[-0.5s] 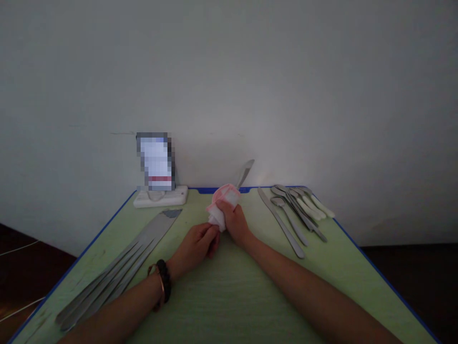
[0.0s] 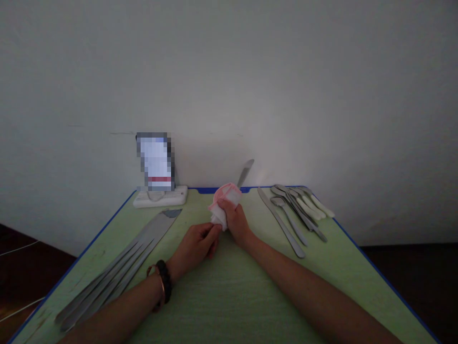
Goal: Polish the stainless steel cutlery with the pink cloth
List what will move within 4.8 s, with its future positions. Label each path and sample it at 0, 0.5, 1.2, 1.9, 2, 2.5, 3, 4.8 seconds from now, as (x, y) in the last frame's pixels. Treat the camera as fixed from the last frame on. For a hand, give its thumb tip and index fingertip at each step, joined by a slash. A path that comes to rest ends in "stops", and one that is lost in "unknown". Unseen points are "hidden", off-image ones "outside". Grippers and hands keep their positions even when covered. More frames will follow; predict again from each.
pink and white cloth: (225, 204) (222, 204) (224, 202) (221, 205) (221, 206) (219, 207) (230, 197) (255, 184)
stainless steel table knife: (230, 198) (230, 199) (229, 199) (226, 199) (226, 200) (222, 209) (225, 216) (233, 213)
left hand: (222, 225)/(214, 247) (222, 224)/(215, 247) (220, 221)/(212, 239) (222, 226)/(213, 250) (222, 225)/(215, 250) (224, 232)/(216, 260) (222, 227)/(224, 243) (222, 234)/(214, 251)
right hand: (220, 200)/(222, 210) (218, 201)/(220, 212) (221, 196)/(218, 207) (216, 202)/(219, 212) (216, 201)/(219, 212) (216, 202)/(218, 214) (228, 189)/(224, 203) (256, 172)/(253, 182)

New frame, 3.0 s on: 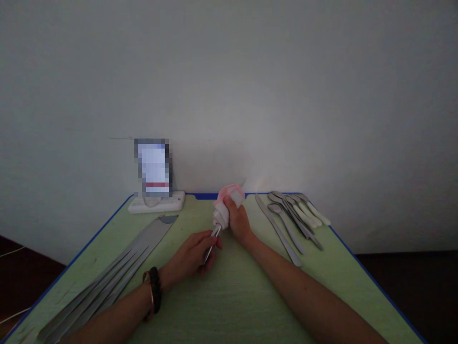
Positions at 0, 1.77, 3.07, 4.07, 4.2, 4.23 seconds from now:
pink and white cloth: (227, 204) (251, 190) (220, 209) stops
stainless steel table knife: (222, 223) (230, 220) (230, 238) stops
left hand: (218, 234)/(220, 251) (218, 241)/(210, 259) (227, 253)/(218, 267) stops
right hand: (225, 196)/(221, 210) (253, 179)/(250, 189) (230, 227)/(234, 239) stops

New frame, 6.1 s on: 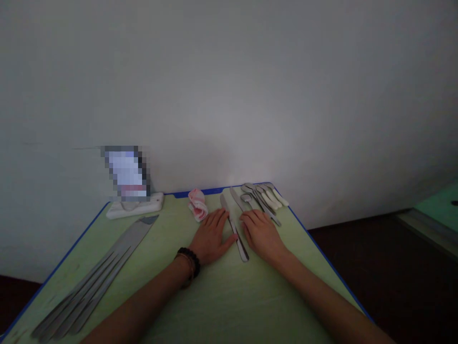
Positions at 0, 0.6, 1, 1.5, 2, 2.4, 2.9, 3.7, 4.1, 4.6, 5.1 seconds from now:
stainless steel table knife: (234, 227) (240, 217) (242, 216) (242, 215) (242, 216) (241, 215) stops
stainless steel table knife: (119, 266) (119, 266) (119, 266) (119, 266) (119, 266) (119, 266) (119, 266) (113, 261) (107, 258) (107, 257) (115, 253)
left hand: (236, 235)/(230, 213) (242, 220)/(235, 202) (245, 219)/(240, 201) (246, 219)/(241, 201) (246, 219)/(242, 201) (233, 224)/(231, 209) (143, 234)/(144, 227) (117, 252)/(114, 246) (102, 256)/(105, 249) (104, 253)/(106, 251) (112, 254)/(108, 251)
right hand: (244, 224)/(241, 223) (251, 223)/(249, 222) (251, 223)/(247, 219) (255, 218)/(249, 217) (255, 220)/(249, 218) (248, 220)/(240, 216) (200, 220)/(198, 202) (193, 219)/(194, 202) stops

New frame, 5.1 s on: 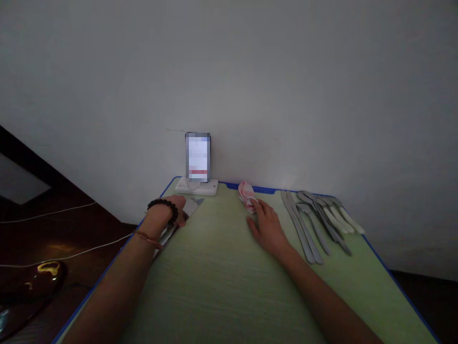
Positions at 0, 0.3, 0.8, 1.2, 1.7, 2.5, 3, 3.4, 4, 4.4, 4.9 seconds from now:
pink and white cloth: (247, 196) (247, 196) (247, 196) (247, 197) (259, 205) (260, 206) (257, 206) (259, 205) (254, 214) (269, 206) (268, 203)
stainless steel table knife: (179, 224) (182, 223) (201, 232) (211, 227) (223, 226) (232, 205) (232, 206) (242, 215) (245, 217) (254, 217) (250, 212)
left hand: (180, 225)/(177, 221) (182, 226)/(180, 221) (209, 228)/(203, 224) (207, 238)/(204, 232) (227, 230)/(224, 230) (237, 207)/(235, 217) (240, 209)/(239, 216) (248, 220)/(249, 226) (252, 223)/(248, 234) (249, 222)/(252, 233) (252, 223)/(248, 227)
right hand: (250, 217)/(250, 199) (250, 217)/(251, 200) (250, 217)/(250, 200) (250, 217)/(251, 208) (265, 208)/(266, 201) (261, 215)/(260, 203) (261, 207)/(260, 203) (276, 200)/(266, 198) (262, 209)/(257, 207) (274, 198)/(272, 199) (286, 195)/(270, 193)

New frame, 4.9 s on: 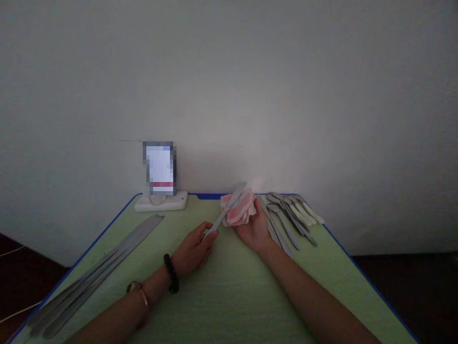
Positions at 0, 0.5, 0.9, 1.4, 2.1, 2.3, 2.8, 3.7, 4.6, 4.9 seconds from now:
pink and white cloth: (239, 207) (236, 212) (231, 214) (229, 215) (226, 217) (226, 218) (228, 218) (229, 217) (227, 224) (229, 221)
left hand: (219, 229)/(217, 235) (219, 230)/(217, 235) (219, 230)/(217, 233) (216, 228)/(214, 223) (215, 226)/(212, 223) (214, 226)/(212, 226) (212, 223)/(209, 223) (214, 227)/(212, 212) (218, 232)/(218, 214) (214, 227)/(216, 215)
right hand: (251, 195)/(237, 196) (254, 195)/(233, 200) (236, 212)/(231, 205) (234, 213)/(230, 208) (232, 215)/(230, 212) (231, 217)/(230, 212) (229, 216)/(229, 210) (239, 200)/(229, 205) (231, 207)/(227, 209) (236, 209)/(230, 209)

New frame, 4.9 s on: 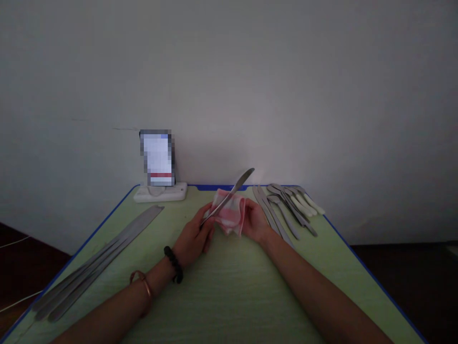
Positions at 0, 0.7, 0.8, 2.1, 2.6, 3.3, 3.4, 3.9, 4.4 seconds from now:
left hand: (215, 217)/(216, 205) (217, 222)/(220, 216) (220, 226)/(222, 227) (222, 230)/(217, 245) (222, 229)/(216, 246) (222, 230)/(216, 246) (222, 230)/(216, 247) stops
right hand: (236, 199)/(231, 200) (236, 193)/(231, 194) (237, 192)/(231, 194) (228, 201)/(220, 203) (226, 202)/(221, 203) (226, 202)/(223, 203) (225, 202)/(223, 203) (223, 204)/(222, 204) (221, 210)/(220, 208)

